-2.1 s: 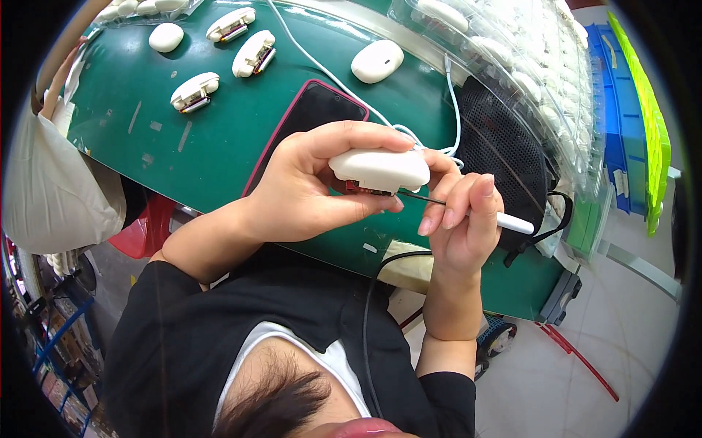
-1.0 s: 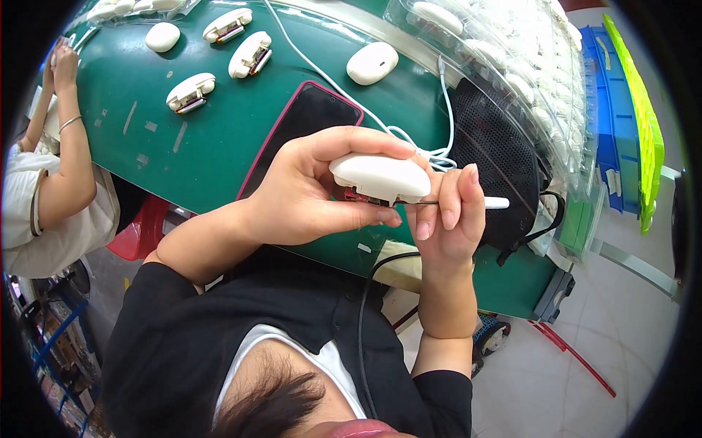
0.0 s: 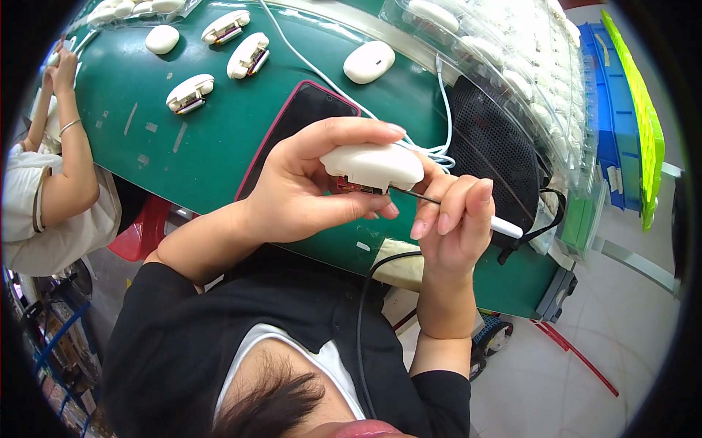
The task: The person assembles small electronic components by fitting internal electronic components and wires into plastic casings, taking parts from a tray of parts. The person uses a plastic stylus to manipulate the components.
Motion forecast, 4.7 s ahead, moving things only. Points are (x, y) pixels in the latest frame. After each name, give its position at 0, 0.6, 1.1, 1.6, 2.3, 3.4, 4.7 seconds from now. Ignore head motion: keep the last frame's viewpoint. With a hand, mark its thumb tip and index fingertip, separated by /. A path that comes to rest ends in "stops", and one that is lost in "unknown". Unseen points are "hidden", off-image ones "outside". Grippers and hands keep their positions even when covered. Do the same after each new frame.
white-handled stylus tool: (474, 216) (470, 213) (469, 207) (469, 206) (476, 215) (467, 222) (464, 229)
white earbud case assembly with exposed battery: (371, 168) (373, 174) (374, 177) (374, 185) (364, 152) (366, 156) hidden
left hand: (373, 206)/(398, 136) (377, 211)/(400, 147) (381, 214)/(401, 151) (378, 221)/(405, 166) (376, 190)/(387, 123) (374, 190)/(386, 129) unknown
right hand: (492, 182)/(439, 229) (487, 179)/(441, 232) (478, 166)/(449, 228) (472, 170)/(450, 231) (500, 186)/(441, 225) (486, 197)/(427, 231) (497, 223)/(427, 230)

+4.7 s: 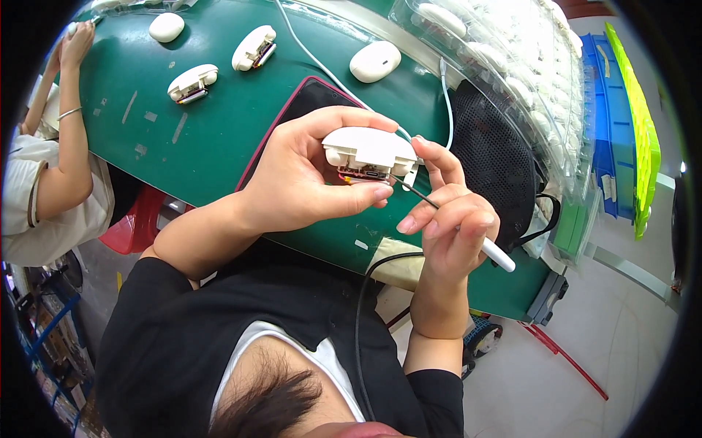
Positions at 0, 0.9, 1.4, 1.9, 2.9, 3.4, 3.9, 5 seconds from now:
white-handled stylus tool: (465, 230) (473, 222) (475, 214) (474, 218) (466, 210) (461, 205) (463, 206) (468, 212)
white earbud case assembly with exposed battery: hidden (370, 156) (373, 169) (375, 168) (371, 166) (373, 169) stops
right hand: (498, 226)/(428, 230) (502, 197)/(437, 230) (497, 185)/(439, 229) (491, 186)/(432, 229) (483, 176)/(436, 225) (475, 170)/(441, 228) (472, 165)/(446, 228) (478, 176)/(440, 233)

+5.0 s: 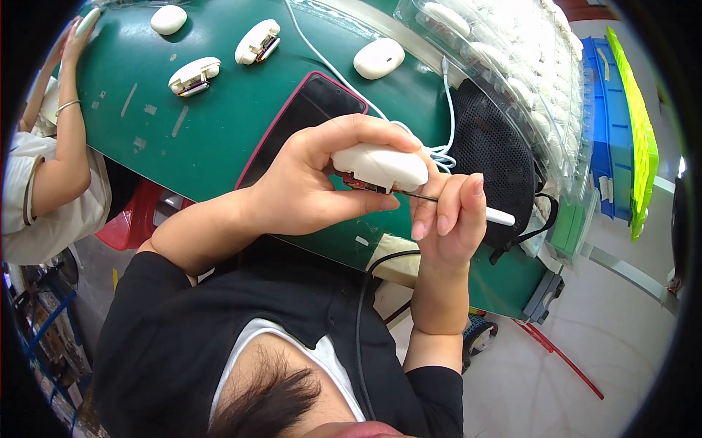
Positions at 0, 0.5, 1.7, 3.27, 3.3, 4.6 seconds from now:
white-handled stylus tool: (468, 209) (468, 210) (469, 209) (466, 216) (467, 217) (481, 202)
white earbud case assembly with exposed battery: (378, 169) (378, 166) (381, 179) (373, 158) (373, 158) (370, 146)
left hand: (388, 208)/(411, 151) (385, 203)/(409, 143) (386, 207)/(418, 160) (386, 198)/(394, 149) (386, 199)/(395, 149) (380, 184)/(394, 125)
right hand: (479, 174)/(441, 230) (485, 177)/(440, 226) (476, 174)/(445, 232) (488, 191)/(429, 225) (486, 190)/(428, 225) (509, 179)/(462, 216)

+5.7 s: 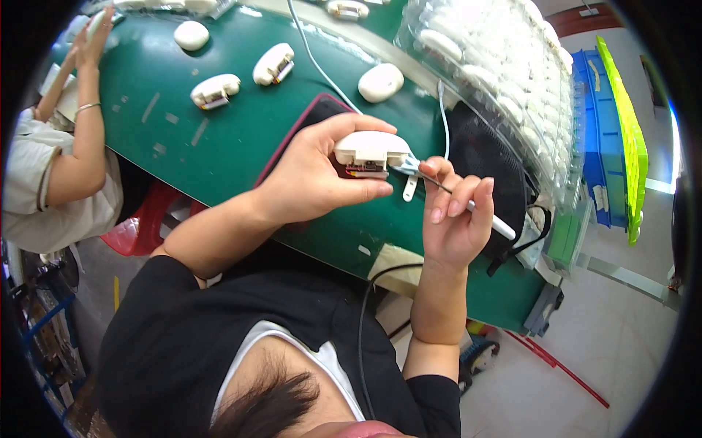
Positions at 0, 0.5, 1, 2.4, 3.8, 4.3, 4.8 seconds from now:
white-handled stylus tool: (473, 207) (484, 223) (482, 221) (483, 208) (482, 208) (463, 203) (460, 202)
white earbud case assembly with exposed battery: (371, 153) (207, 3) (266, 31) stops
white earbud case assembly with exposed battery: hidden hidden hidden (558, 1) (385, 141) (390, 146) (391, 153)
left hand: (385, 191)/(391, 131) outside (251, 15)/(245, 16) (556, 14)/(555, 0) (388, 173)/(408, 124) (388, 179)/(418, 127) (388, 179)/(420, 140)
right hand: (489, 181)/(450, 212) (490, 191)/(450, 221) (473, 186)/(433, 203) (473, 173)/(445, 182) (500, 187)/(462, 206) (484, 182)/(441, 201) (476, 178)/(437, 201)

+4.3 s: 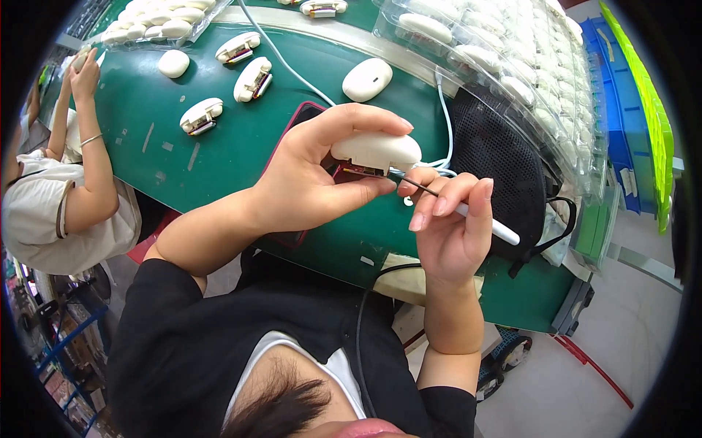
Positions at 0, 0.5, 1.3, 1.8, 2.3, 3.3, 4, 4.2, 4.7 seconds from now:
white-handled stylus tool: (466, 211) (463, 210) (466, 211) (467, 212) (475, 222) (475, 224) stops
white earbud case assembly with exposed battery: (375, 153) (377, 162) (381, 173) (385, 183) (384, 177) (382, 175) (384, 184) (385, 187) (382, 179)
left hand: (380, 190)/(402, 129) (380, 189)/(407, 143) (392, 198)/(417, 154) (391, 217)/(420, 170) (388, 215)/(417, 162) (391, 198)/(419, 152) (386, 214)/(417, 165) (388, 222)/(419, 172) (385, 220)/(415, 164)
right hand: (491, 183)/(439, 212) (482, 180)/(435, 212) (478, 178)/(443, 225) (475, 174)/(452, 235) (484, 183)/(448, 240) (489, 193)/(441, 233) (482, 193)/(441, 239) (481, 195)/(444, 245) (486, 192)/(444, 245)

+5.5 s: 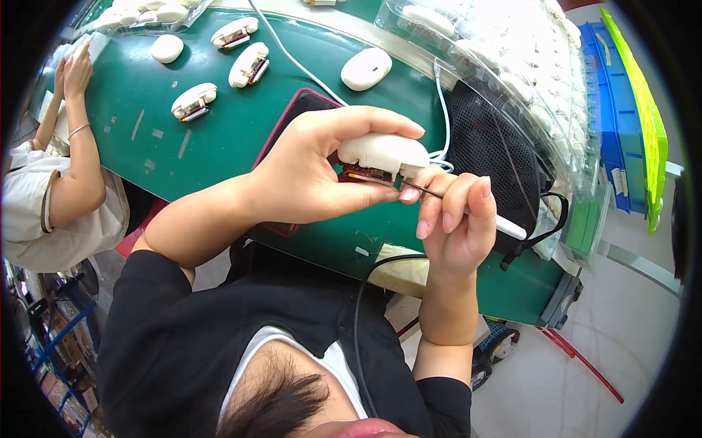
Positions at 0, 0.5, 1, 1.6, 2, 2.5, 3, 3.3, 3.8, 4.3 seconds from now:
white earbud case assembly with exposed battery: (382, 158) (381, 152) (382, 155) (383, 159) (385, 165) (390, 178) (385, 170) (385, 168) (390, 176) (392, 180)
right hand: (492, 177)/(448, 227) (500, 185)/(453, 228) (492, 197)/(441, 232) (491, 180)/(446, 223) (490, 176)/(452, 227) (489, 184)/(451, 236) (494, 190)/(447, 235) (492, 188)/(446, 232) (492, 185)/(455, 241) (485, 187)/(454, 240)

